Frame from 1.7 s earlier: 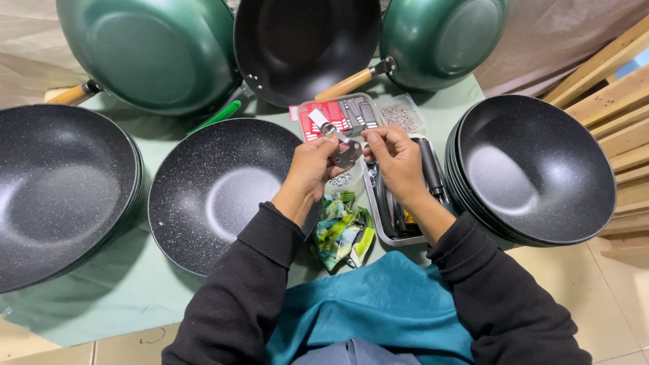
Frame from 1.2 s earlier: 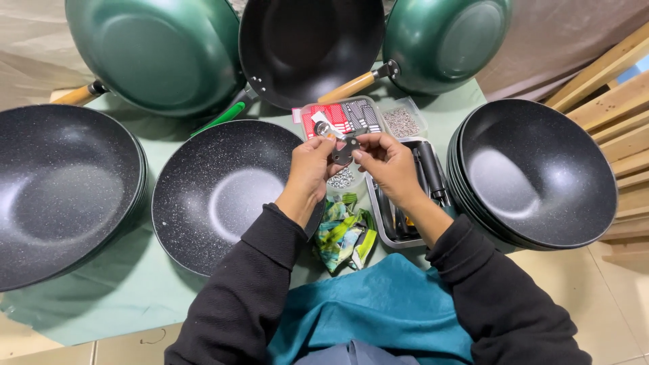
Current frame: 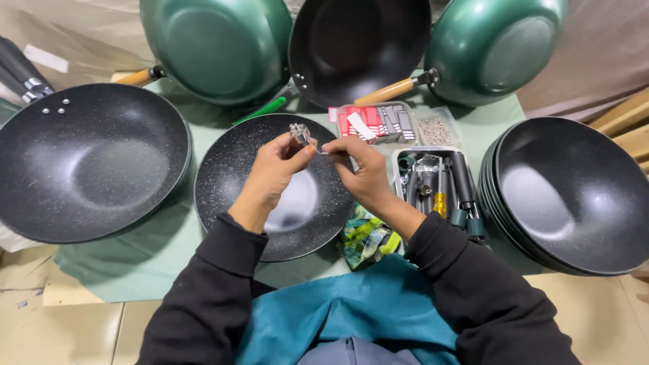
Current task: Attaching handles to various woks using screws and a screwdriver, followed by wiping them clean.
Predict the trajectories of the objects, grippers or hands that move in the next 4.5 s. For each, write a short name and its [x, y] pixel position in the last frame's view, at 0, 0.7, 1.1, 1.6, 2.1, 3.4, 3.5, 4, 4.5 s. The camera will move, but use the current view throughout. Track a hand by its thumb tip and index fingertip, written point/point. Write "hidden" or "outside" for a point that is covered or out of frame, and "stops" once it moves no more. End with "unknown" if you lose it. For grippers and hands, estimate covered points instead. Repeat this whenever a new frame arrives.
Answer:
metal handle bracket: [304, 137] [215, 188] [195, 192] [176, 211] [186, 212] stops
left hand: [318, 146]/[314, 141] [222, 184]/[215, 189] [208, 190]/[203, 189] [185, 207]/[180, 206] [198, 206]/[198, 208] [199, 203]/[198, 206] [197, 202]/[198, 206] [193, 202]/[194, 208] [202, 201]/[198, 207]
right hand: [331, 154]/[323, 151] [301, 224]/[300, 218] [303, 242]/[319, 238] [305, 253]/[325, 245] [303, 253]/[321, 247] [302, 249]/[307, 244] [303, 249]/[306, 243] [302, 249]/[303, 239] [304, 235]/[305, 228]

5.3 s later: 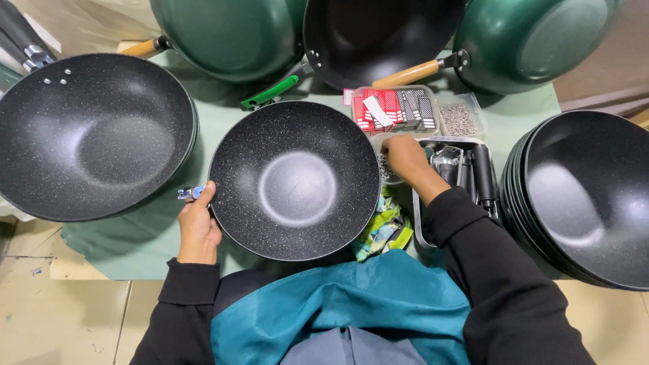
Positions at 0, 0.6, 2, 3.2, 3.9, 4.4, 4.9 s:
right hand: [388, 154]/[384, 153] [389, 152]/[383, 153] [385, 157]/[384, 155] [384, 156]/[383, 157] [382, 154]/[379, 155] [382, 131]/[377, 127] [366, 138]/[358, 136]

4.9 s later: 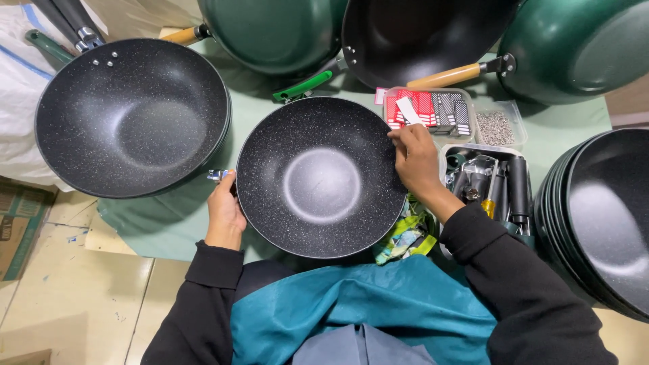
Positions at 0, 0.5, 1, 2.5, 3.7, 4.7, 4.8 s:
left hand: [233, 172]/[235, 175] [228, 179]/[230, 181] [231, 174]/[233, 175] [234, 173]/[234, 177] [232, 176]/[232, 178] [236, 193]/[233, 187] [236, 190]/[234, 183]
right hand: [398, 139]/[390, 137] [398, 139]/[390, 137] [399, 139]/[390, 138] [398, 139]/[390, 138] [396, 139]/[390, 137] [240, 165]/[235, 164] [229, 168]/[225, 167]

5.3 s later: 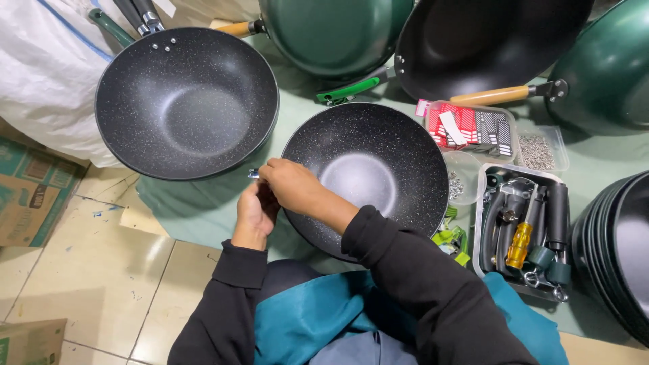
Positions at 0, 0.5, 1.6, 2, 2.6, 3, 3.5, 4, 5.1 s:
right hand: [273, 182]/[268, 183] [285, 163]/[283, 160] [300, 170]/[295, 164] [294, 168]/[292, 166] [292, 170]/[291, 166] stops

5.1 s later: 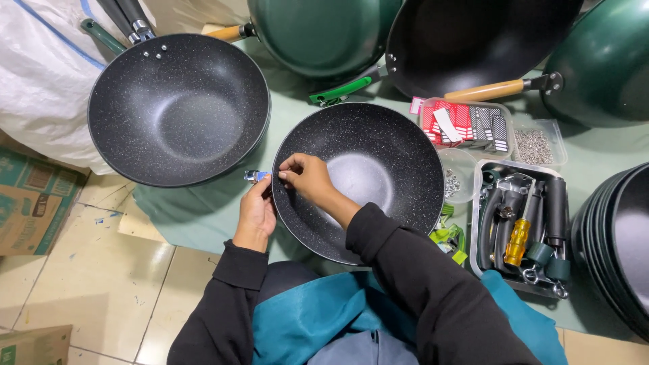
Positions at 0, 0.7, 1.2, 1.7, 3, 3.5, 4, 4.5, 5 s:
left hand: [270, 177]/[272, 176] [271, 177]/[272, 176] [271, 176]/[273, 177] [270, 176]/[273, 176] [271, 178]/[272, 178] [271, 177]/[271, 178] [270, 178]/[270, 181] [273, 198]/[273, 186] [269, 188]/[269, 180]
right hand: [281, 174]/[281, 169] [284, 172]/[282, 169] [287, 174]/[286, 170] [284, 172]/[284, 168] [285, 171]/[284, 168] [283, 171]/[284, 167] [275, 189]/[283, 175] [277, 219]/[285, 171] [272, 198]/[286, 172]

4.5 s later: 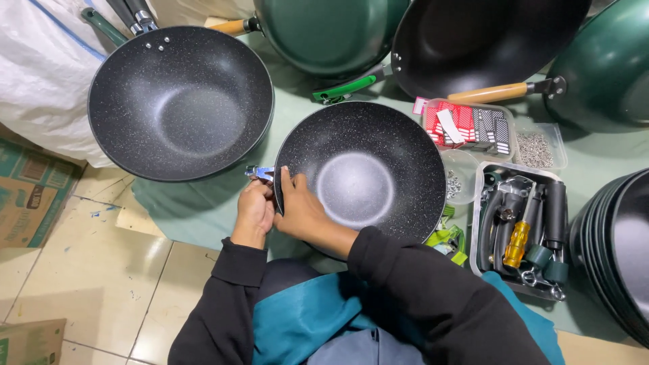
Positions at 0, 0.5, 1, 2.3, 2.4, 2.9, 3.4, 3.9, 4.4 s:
left hand: [272, 195]/[273, 183] [269, 184]/[269, 177] [267, 188]/[264, 185] [278, 180]/[274, 171] stops
right hand: [277, 216]/[287, 168] [273, 195]/[287, 169] [274, 175]/[280, 176] [271, 180]/[280, 177] [271, 179]/[280, 177] [271, 179]/[280, 178] [269, 181]/[280, 177] [267, 186]/[282, 170] [272, 200]/[282, 171]

